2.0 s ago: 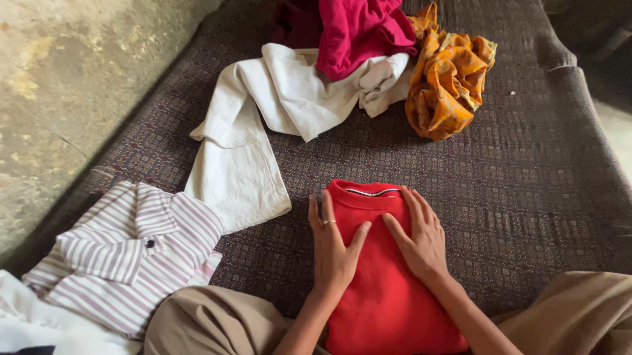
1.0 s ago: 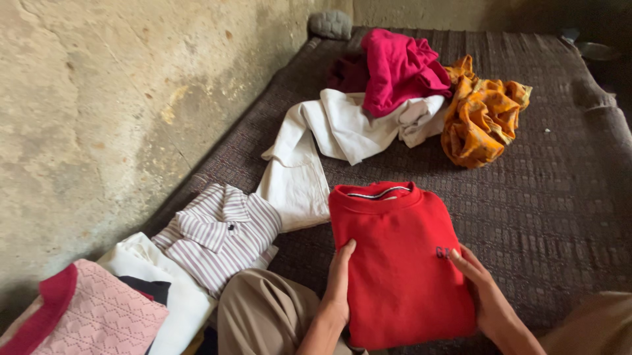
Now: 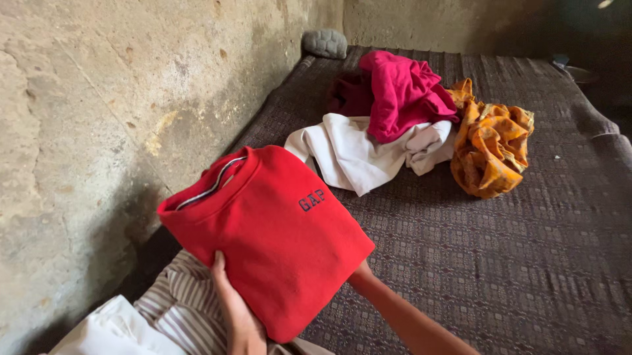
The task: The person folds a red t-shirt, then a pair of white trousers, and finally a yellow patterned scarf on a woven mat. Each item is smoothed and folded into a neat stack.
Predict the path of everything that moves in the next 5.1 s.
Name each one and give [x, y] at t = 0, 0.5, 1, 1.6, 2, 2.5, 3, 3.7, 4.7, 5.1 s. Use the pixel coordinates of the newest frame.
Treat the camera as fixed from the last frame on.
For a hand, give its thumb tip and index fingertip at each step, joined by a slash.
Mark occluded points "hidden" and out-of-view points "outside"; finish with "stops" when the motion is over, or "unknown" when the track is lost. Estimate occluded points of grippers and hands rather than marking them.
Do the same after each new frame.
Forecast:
red GAP t-shirt: [269, 237] [264, 235] [258, 205] [266, 202] stops
white trousers: [351, 153] [435, 202] [429, 211] [446, 223] [428, 233] [430, 266] [380, 280] [445, 347] [619, 297] outside
left hand: [217, 255]/[226, 244] [211, 258]/[227, 245] [227, 212]/[229, 217] [363, 316]/[321, 277] [338, 297]/[329, 278] [339, 314]/[340, 299] [255, 286]/[246, 278] [318, 320]/[306, 299] [231, 274]/[240, 267] [158, 221]/[168, 214]
right hand: [325, 248]/[333, 230] [548, 253]/[554, 252] [501, 292]/[527, 272] [504, 290]/[544, 261] [410, 333]/[405, 320] outside [447, 293]/[450, 274] outside outside outside

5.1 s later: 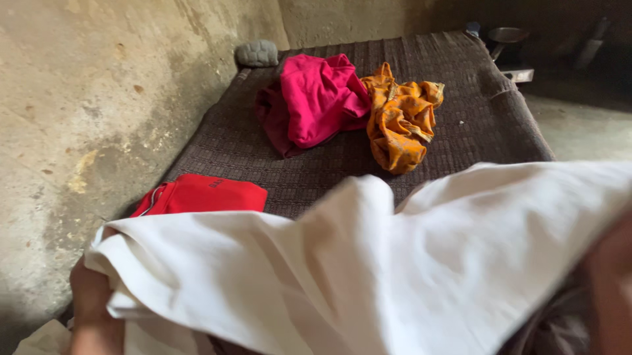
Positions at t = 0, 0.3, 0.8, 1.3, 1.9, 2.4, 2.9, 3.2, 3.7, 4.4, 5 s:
white trousers: [360, 261] [334, 221] [327, 222] [324, 223] [329, 250] [311, 259] [321, 254] [327, 243] [325, 247] [331, 244] [350, 241]
left hand: [110, 232]/[122, 226] [122, 231]/[128, 231] [221, 252]/[214, 216] [212, 234]/[222, 219] [150, 184]/[145, 179] [203, 245]/[200, 235] [204, 236]/[201, 227] [189, 212]/[185, 203] [214, 217]/[210, 206] [216, 218]/[208, 212] [112, 245]/[104, 237]
right hand: [594, 157]/[586, 153] [476, 187]/[478, 175] [487, 185]/[527, 163] [481, 192]/[496, 183] [554, 203]/[564, 188] [497, 208]/[499, 185] [481, 201]/[484, 185] [514, 188]/[521, 175] [506, 192]/[516, 179] [527, 187]/[534, 178] [600, 169]/[627, 165]

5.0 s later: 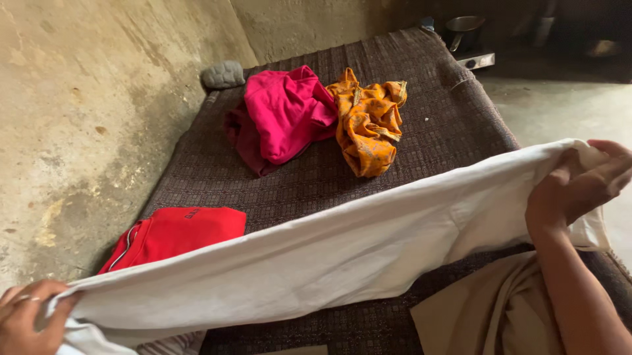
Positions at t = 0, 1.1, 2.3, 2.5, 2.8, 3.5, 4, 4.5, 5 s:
white trousers: [326, 258] [311, 263] [295, 258] [297, 257] [286, 259] [296, 257] [300, 259] [306, 257] [289, 261]
left hand: [81, 297]/[71, 290] [124, 291]/[114, 263] [93, 322]/[63, 311] [42, 316]/[28, 313] outside [123, 301]/[100, 289] [102, 327]/[75, 338] [104, 321]/[95, 331] outside
right hand: [560, 151]/[584, 145] [414, 221]/[415, 192] [410, 229]/[406, 202] [409, 228]/[409, 200] [408, 229]/[407, 201] [406, 231]/[405, 203] [409, 231]/[406, 204] [412, 232]/[409, 205] [409, 234]/[405, 209]

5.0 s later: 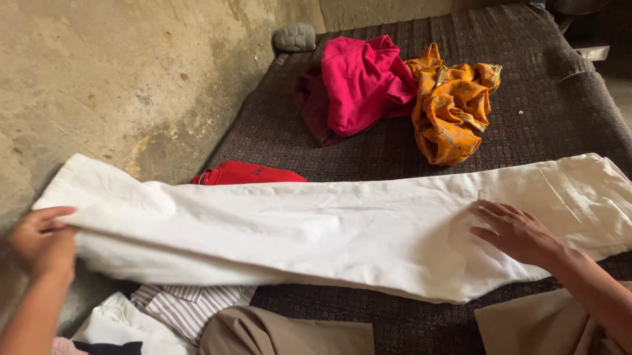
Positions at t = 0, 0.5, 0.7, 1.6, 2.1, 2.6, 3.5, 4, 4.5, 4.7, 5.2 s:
white trousers: [346, 235] [353, 240] [353, 241] [358, 241] [355, 244] [346, 241] [345, 246] [341, 248] [333, 241] [339, 224] [371, 251]
left hand: [75, 235]/[73, 216] [88, 239]/[78, 243] [76, 229]/[77, 230] [113, 248]/[96, 268] [111, 258]/[95, 271] [126, 244]/[113, 256] [106, 219]/[93, 233] [99, 215]/[89, 229] [86, 211]/[87, 226] [95, 218]/[97, 229] [137, 229]/[120, 227]
right hand: [476, 233]/[475, 205] [481, 230]/[477, 210] [480, 229]/[477, 209] [479, 232]/[477, 209] [480, 232]/[478, 208] [506, 206]/[504, 199] [620, 157]/[628, 158] [575, 186]/[612, 194] [604, 161]/[621, 167] [627, 158]/outside outside

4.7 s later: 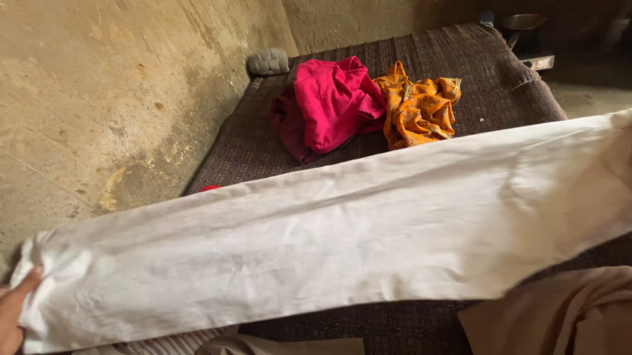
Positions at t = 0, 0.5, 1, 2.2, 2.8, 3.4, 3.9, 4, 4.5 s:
white trousers: [321, 237] [355, 260] [352, 257] stops
left hand: [68, 253]/[70, 264] [114, 260]/[95, 260] [198, 240]/[178, 217] [314, 276]/[304, 244] [313, 265]/[298, 237] [332, 277]/[321, 247] [346, 284]/[335, 249] stops
right hand: [577, 152]/[589, 153] [585, 161]/[595, 148] [419, 215]/[420, 186] [366, 298]/[364, 255] [450, 300]/[438, 276] [482, 296]/[474, 283] [395, 273]/[391, 243] [378, 271]/[371, 236] [395, 250]/[402, 219]

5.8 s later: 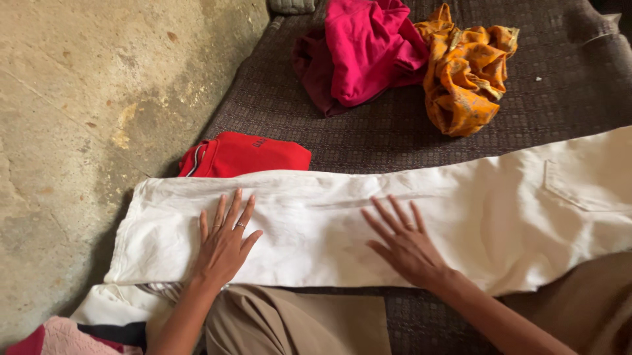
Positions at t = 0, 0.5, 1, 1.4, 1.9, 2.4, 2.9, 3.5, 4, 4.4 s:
white trousers: [385, 229] [358, 231] [345, 225] [357, 235] [369, 234] [368, 236] [364, 230] [427, 231] [420, 229] [422, 226]
left hand: [259, 232]/[251, 196] [248, 187]/[242, 177] [242, 176]/[239, 174] [199, 208]/[180, 190] [149, 211]/[137, 211] [144, 198]/[138, 199] [159, 205]/[161, 179] [317, 216]/[312, 193] [263, 217]/[243, 218] [259, 211]/[249, 211]
right hand: [370, 242]/[367, 207] [340, 182]/[343, 178] [344, 174]/[346, 170] [321, 222]/[321, 195] [324, 238]/[320, 211] [289, 226]/[299, 196] [217, 206]/[245, 187] [357, 199]/[327, 208] [317, 221]/[335, 207] [326, 216]/[337, 191]

